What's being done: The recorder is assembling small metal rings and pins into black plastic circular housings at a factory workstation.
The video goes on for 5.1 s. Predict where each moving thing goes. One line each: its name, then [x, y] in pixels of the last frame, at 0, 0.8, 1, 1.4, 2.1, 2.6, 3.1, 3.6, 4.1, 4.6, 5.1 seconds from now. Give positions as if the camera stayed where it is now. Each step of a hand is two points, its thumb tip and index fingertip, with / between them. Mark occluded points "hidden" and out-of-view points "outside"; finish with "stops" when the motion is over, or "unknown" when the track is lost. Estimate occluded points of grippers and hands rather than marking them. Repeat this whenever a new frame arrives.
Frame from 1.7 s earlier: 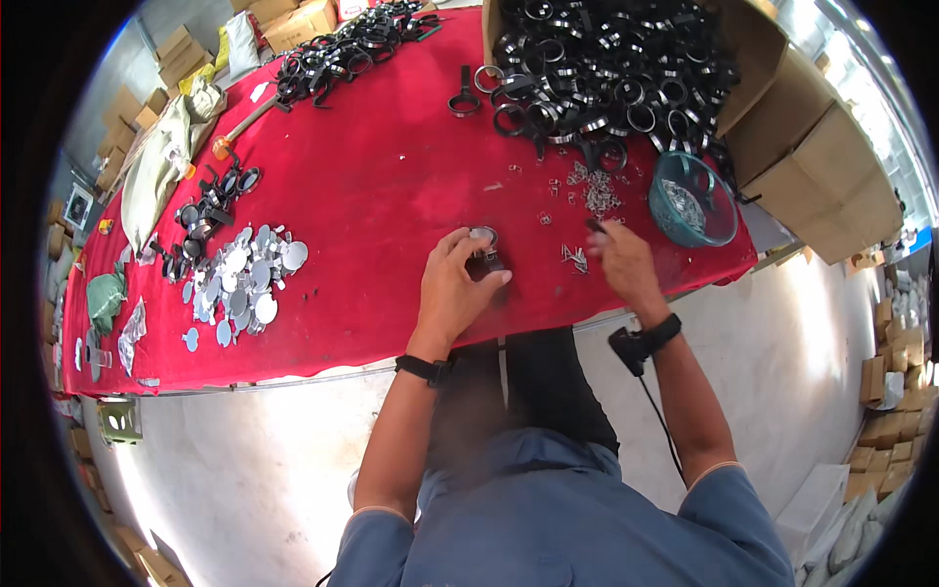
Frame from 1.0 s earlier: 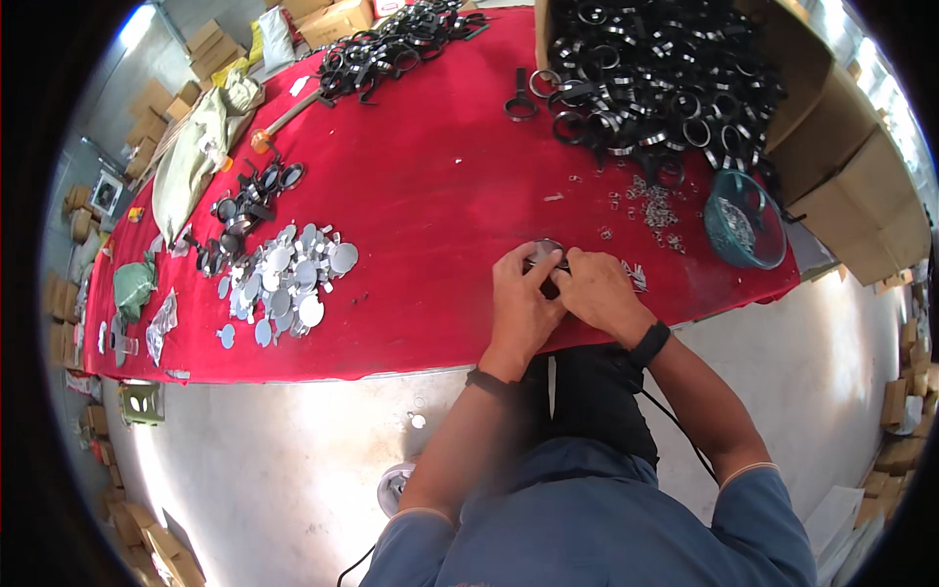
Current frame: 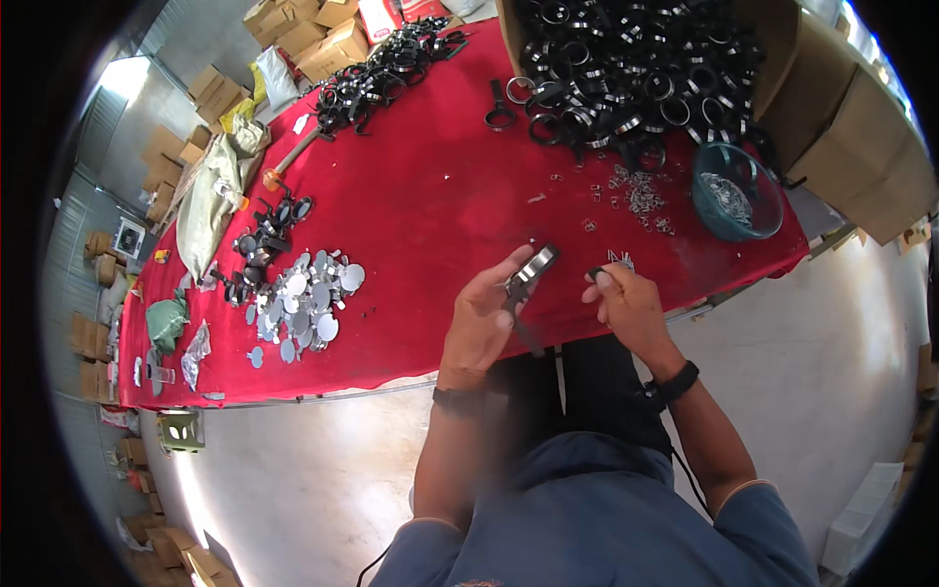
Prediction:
black ring housing with handle and metal lid: [530, 274] [258, 244] [295, 205] hidden hidden hidden hidden hidden hidden hidden hidden
small black hand tool: [594, 274] [662, 251] [672, 241] [674, 239] [679, 242] stops
black ring housing with handle and steel band: [546, 129] [546, 129] [546, 129] [546, 129] [548, 218] [501, 264] [541, 251] [531, 256] stops
round metal lid with tab: hidden hidden hidden hidden hidden hidden [317, 296] [354, 256] [534, 275] [558, 233] [539, 246]
left hand: [512, 317]/[514, 258] [286, 237]/[300, 229] [309, 201]/[307, 199] [523, 139]/[510, 119] [533, 226]/[534, 222] [415, 298]/[400, 266] [329, 293]/[319, 296] [333, 257]/[340, 256] [515, 268]/[528, 271] [508, 264]/[488, 236] [539, 265]/[520, 240]
right hand: [601, 275]/[589, 278] [678, 255]/[668, 259] [679, 244]/[678, 238] [677, 239]/[678, 225] [641, 236]/[653, 211] [538, 292]/[536, 273] [578, 283]/[584, 258] [538, 289]/[544, 259] [557, 294]/[558, 278] [576, 242]/[575, 234] [557, 256]/[555, 247]

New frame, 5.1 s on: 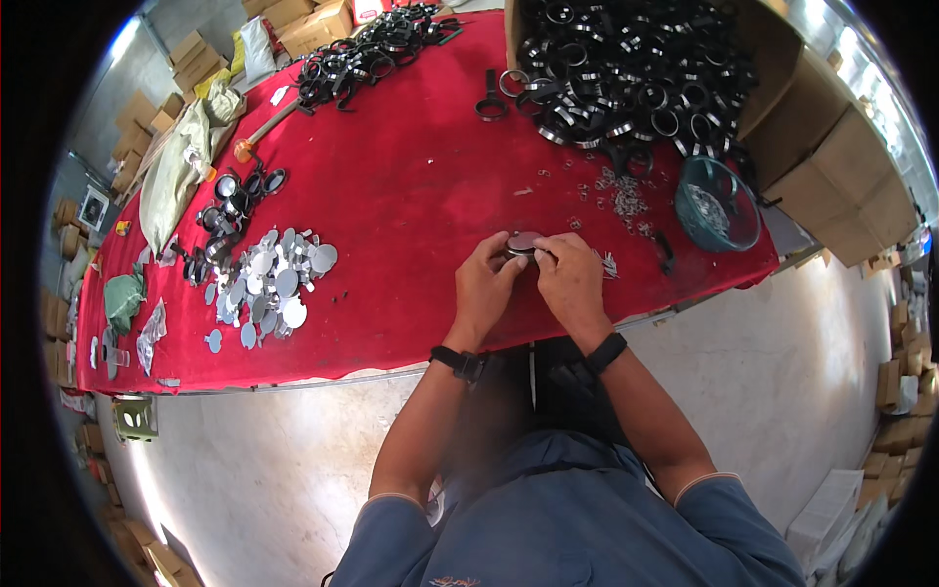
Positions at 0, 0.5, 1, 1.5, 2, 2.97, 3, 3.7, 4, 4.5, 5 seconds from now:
black ring housing with handle and steel band: [522, 251] [526, 251] [542, 260] [539, 266] [524, 257] [527, 250] stops
round metal lid with tab: [524, 241] [526, 244] [537, 257] [533, 263] [518, 243] [518, 245] [518, 246] [517, 245] [519, 244] [519, 237] [520, 235]
small metal spring ring: hidden hidden hidden hidden hidden hidden hidden [590, 199] [593, 205] [542, 258] [517, 251]
left hand: [522, 260]/[503, 233] [520, 262]/[511, 239] [528, 280]/[527, 253] [527, 274]/[511, 251] [526, 294]/[515, 247] [523, 292]/[508, 250] [523, 292]/[508, 250] [524, 291]/[507, 248] [527, 290]/[510, 246] [522, 279]/[511, 239] [515, 257]/[512, 235]
right hand: [543, 252]/[541, 242] [544, 257]/[540, 251] [549, 255]/[544, 260] [544, 265]/[551, 251] [516, 239]/[515, 243] [570, 220]/[566, 212] [569, 221]/[565, 212] [592, 201]/[589, 201] [596, 207]/[595, 204] [558, 255]/[550, 246] [535, 254]/[526, 247]

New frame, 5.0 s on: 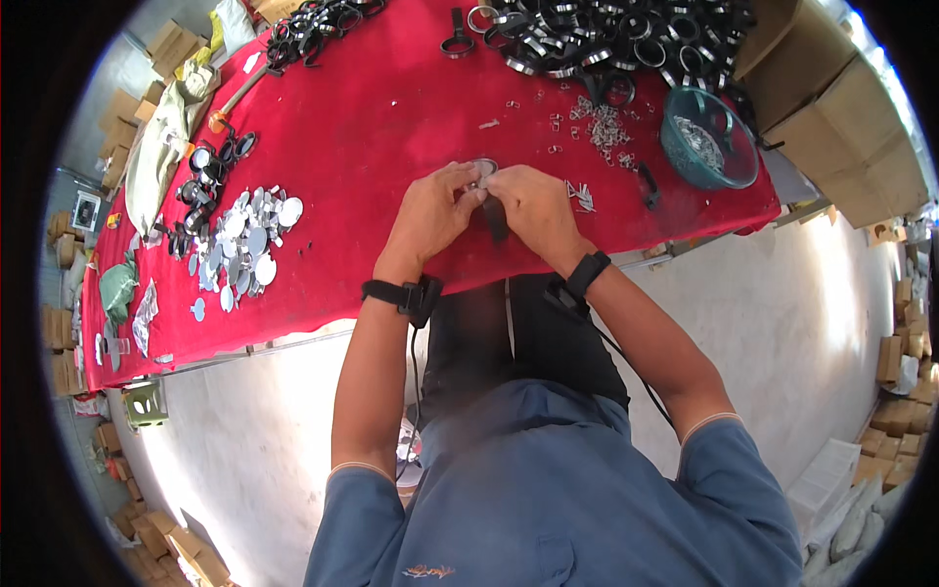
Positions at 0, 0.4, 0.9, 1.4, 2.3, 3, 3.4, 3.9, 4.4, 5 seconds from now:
right hand: [498, 187]/[489, 179] [506, 193]/[499, 181] [591, 188]/[586, 181] [573, 195]/[573, 193] [498, 189]/[488, 183] [491, 183]/[488, 182] [500, 195]/[493, 184] [497, 192]/[495, 190] [499, 190]/[497, 189] [510, 183]/[502, 185]

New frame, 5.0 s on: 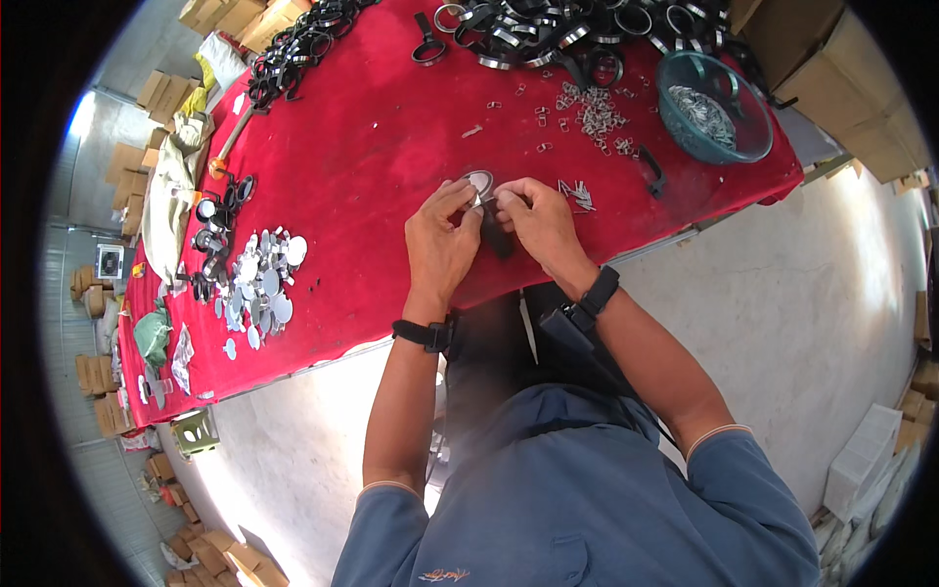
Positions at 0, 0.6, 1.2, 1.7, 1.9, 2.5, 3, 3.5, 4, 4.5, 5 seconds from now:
small black hand tool: [651, 170] [651, 170] [651, 170] [651, 170] [651, 170] [651, 170] [652, 153] [513, 194] [516, 190] [511, 208] [551, 226]
black ring housing with handle and steel band: [478, 188] [482, 186] [476, 187] [472, 185] [477, 184] [480, 184] [485, 186] [491, 185] [496, 186] [479, 190] [461, 205]
round metal lid with tab: [478, 182] [482, 181] [476, 181] [472, 179] [478, 178] [480, 178] [485, 176] [490, 174] [490, 177] [479, 179] [453, 196]
left hand: [473, 209]/[469, 186] [474, 209]/[473, 188] [466, 211]/[468, 185] [465, 208]/[465, 184] [470, 207]/[470, 184] [473, 204]/[474, 181] [497, 226]/[481, 181] [517, 214]/[490, 174] [514, 204]/[501, 174] [506, 223]/[481, 175] [418, 279]/[444, 175]
right hand: [502, 191]/[496, 193] [496, 196]/[494, 195] [499, 224]/[481, 200] [484, 197]/[486, 196] [487, 196]/[489, 197] [501, 223]/[488, 201] [656, 160]/[660, 141] [528, 195]/[523, 182] [513, 197]/[527, 192] [530, 203]/[524, 197] [557, 219]/[543, 214]

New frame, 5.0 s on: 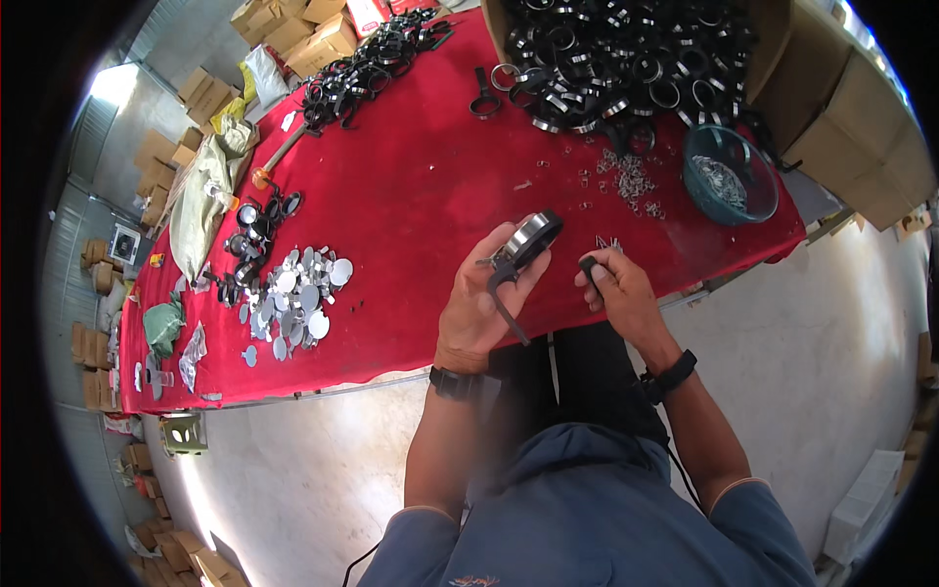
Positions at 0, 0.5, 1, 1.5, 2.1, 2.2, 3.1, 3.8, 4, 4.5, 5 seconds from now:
small black hand tool: [590, 273] [551, 254] [539, 250] [619, 240] [698, 232] stops
black ring housing with handle and steel band: [527, 244] [526, 248] [528, 243] [524, 254] [253, 294] [252, 294] hidden hidden hidden hidden hidden
pile of round metal lids: [293, 299] [293, 299] [293, 299] [293, 299] [293, 299] [293, 299] [325, 288] [352, 289] stops
left hand: [488, 301]/[510, 218] [543, 278]/[524, 242] [544, 276]/[531, 242] [548, 288]/[523, 248] [265, 299]/[247, 293] [262, 303]/[246, 298] [304, 303]/[303, 295] [264, 298]/[255, 291] [265, 307]/[254, 303] [284, 275]/[282, 270] [343, 255]/[349, 240]
right hand: [594, 268]/[582, 263] [536, 271]/[559, 252] [535, 263]/[549, 258] [630, 238]/[631, 233] [693, 223]/[695, 218] [694, 222]/[696, 218] [702, 223]/[709, 222] [705, 225]/[711, 224] [702, 228]/[707, 226] [706, 230]/[712, 229] [699, 227]/[704, 227]

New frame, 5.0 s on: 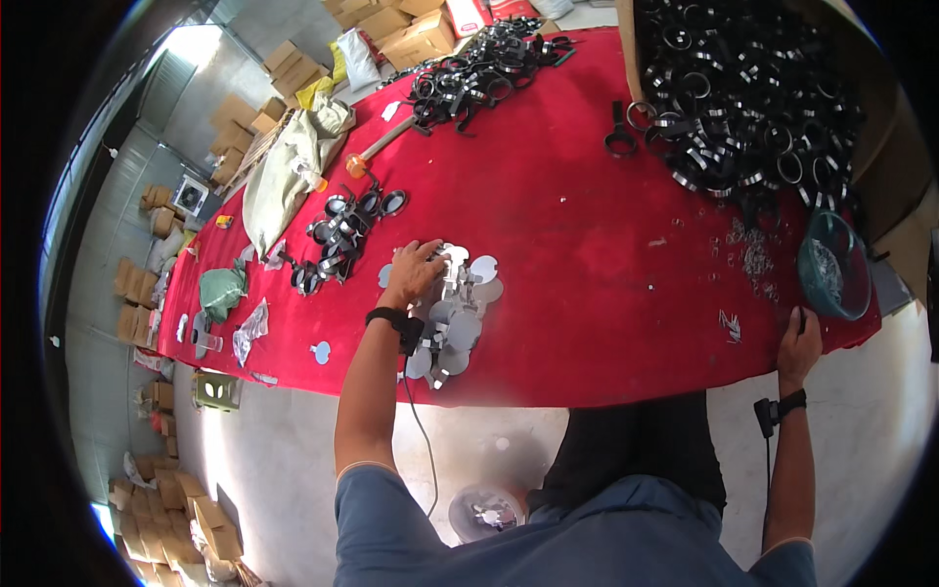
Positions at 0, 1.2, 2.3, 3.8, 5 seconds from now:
small black hand tool: [801, 320] [788, 300] [797, 314] stops
round metal lid with tab: [321, 352] [340, 351] [412, 345] [637, 307] [626, 321]
black ring housing with handle and steel band: hidden [758, 211] [716, 221] [622, 305] [605, 317]
left hand: [442, 268]/[450, 254] [348, 344]/[345, 332] [400, 347]/[388, 320] [624, 318]/[604, 287] [595, 335]/[594, 311]
right hand: [798, 309]/[800, 309] [786, 298]/[790, 291] [715, 254]/[731, 245] [643, 311]/[643, 302] [614, 303]/[613, 315]

